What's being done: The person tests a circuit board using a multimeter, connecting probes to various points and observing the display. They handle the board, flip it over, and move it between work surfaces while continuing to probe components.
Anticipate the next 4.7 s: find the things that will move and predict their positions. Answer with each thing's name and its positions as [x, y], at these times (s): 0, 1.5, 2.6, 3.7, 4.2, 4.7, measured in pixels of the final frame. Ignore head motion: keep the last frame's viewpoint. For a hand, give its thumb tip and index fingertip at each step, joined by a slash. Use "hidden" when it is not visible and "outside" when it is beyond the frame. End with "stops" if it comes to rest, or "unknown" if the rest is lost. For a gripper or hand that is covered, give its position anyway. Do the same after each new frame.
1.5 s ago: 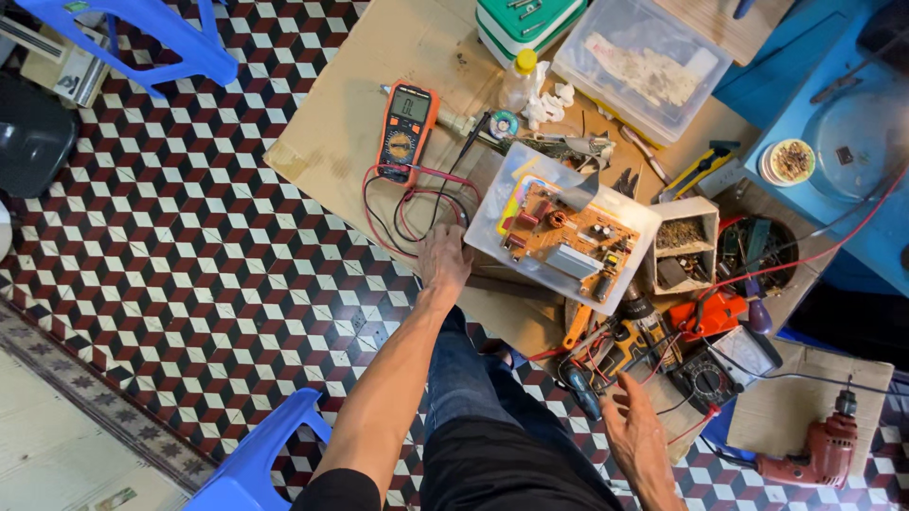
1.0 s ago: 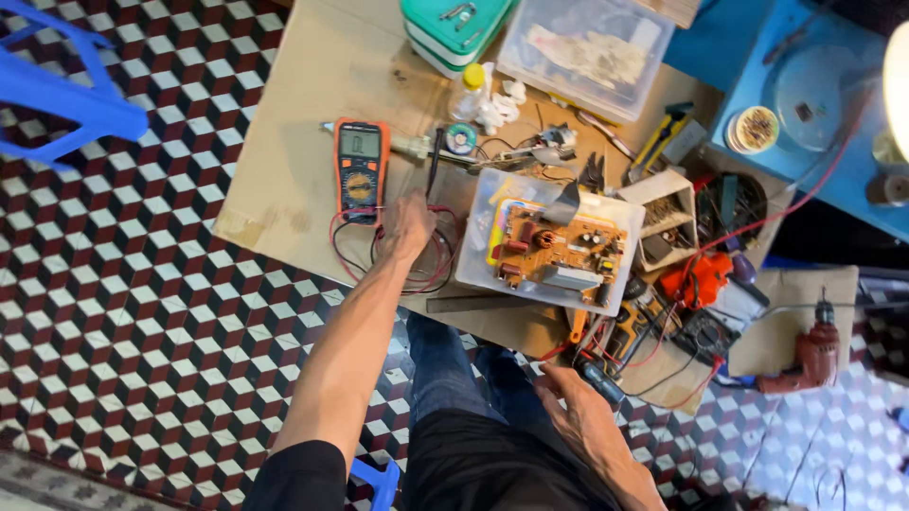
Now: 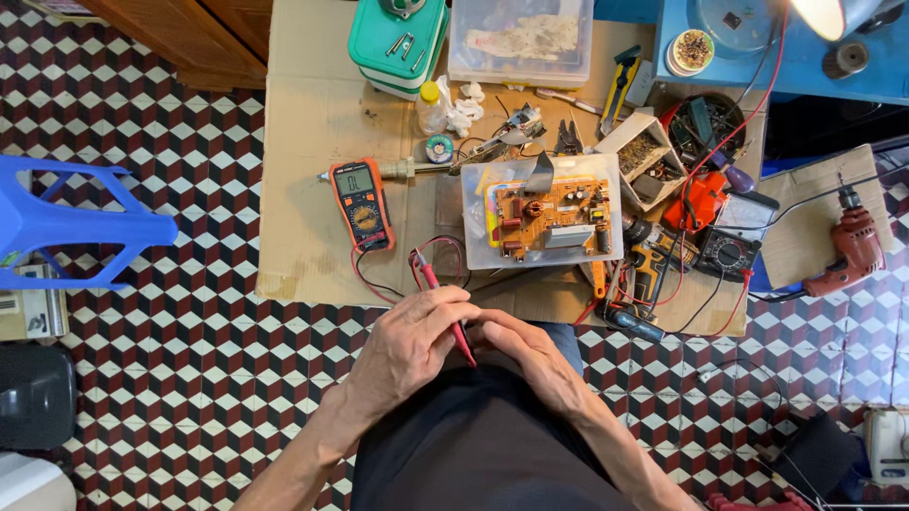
red multimeter probe: [447, 315] [453, 240] [458, 240] [455, 270] [528, 300] [623, 288]
black multimeter probe: hidden [559, 243] [544, 247] [587, 291] [541, 279] [623, 291]
left hand: [462, 334]/[472, 310] [457, 235]/[462, 232] [473, 237]/[476, 231] [457, 285]/[475, 254] [534, 315]/[551, 298] [523, 253]/[518, 235]
right hand: [484, 338]/[463, 322] [533, 243]/[539, 229] [530, 255]/[535, 238] [574, 298]/[577, 274] [539, 341]/[530, 313] [602, 309]/[594, 296]

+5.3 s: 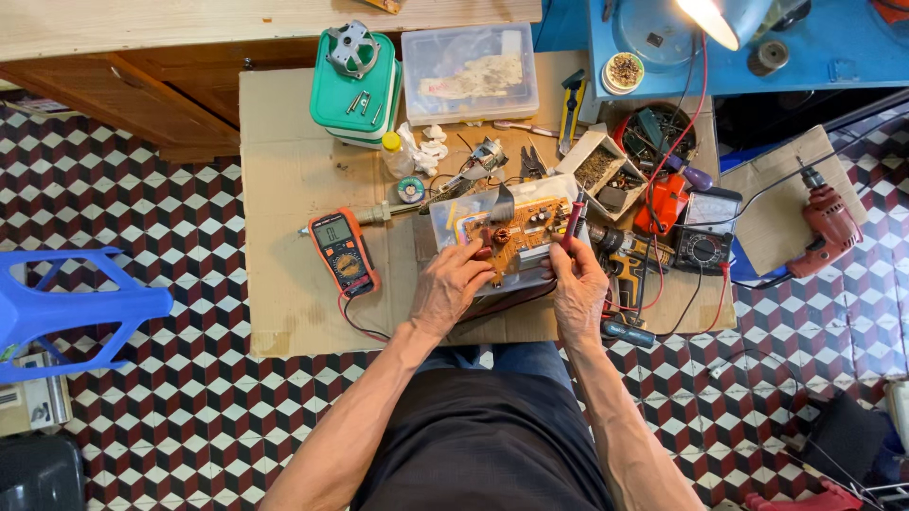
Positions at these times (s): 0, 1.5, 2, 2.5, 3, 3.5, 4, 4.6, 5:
red multimeter probe: [572, 223] [564, 227] [561, 225] [598, 213] [549, 232] [549, 238] [546, 233] stops
black multimeter probe: [582, 224] hidden [567, 224] [562, 225] [556, 226] [557, 233] [554, 227] stops
large orange circuit board with heatsink: [523, 234] [478, 174] [466, 160] [515, 226] [508, 230] stops
small circuit board with LCD and ribbon cable: hidden hidden hidden [454, 142] [494, 156] [482, 148] [449, 129] stops
left hand: [489, 275]/[485, 264] [444, 163]/[466, 159] [432, 145]/[454, 134] [539, 252]/[532, 227] [483, 165]/[465, 175] [471, 163]/[469, 175] [444, 154]/[440, 155] [444, 159]/[445, 154] [446, 157]/[450, 156]
right hand: [555, 247]/[553, 236] [562, 252]/[557, 249] [559, 247]/[553, 247] [587, 235]/[577, 230] [550, 255]/[545, 254] stops

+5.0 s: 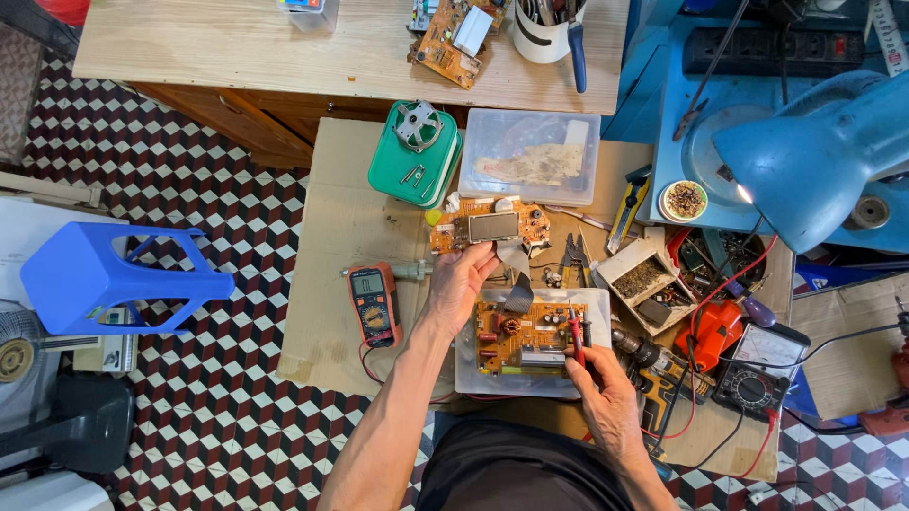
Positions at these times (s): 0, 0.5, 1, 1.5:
small circuit board with LCD and ribbon cable: [490, 226] [496, 227] [501, 225] [509, 224]

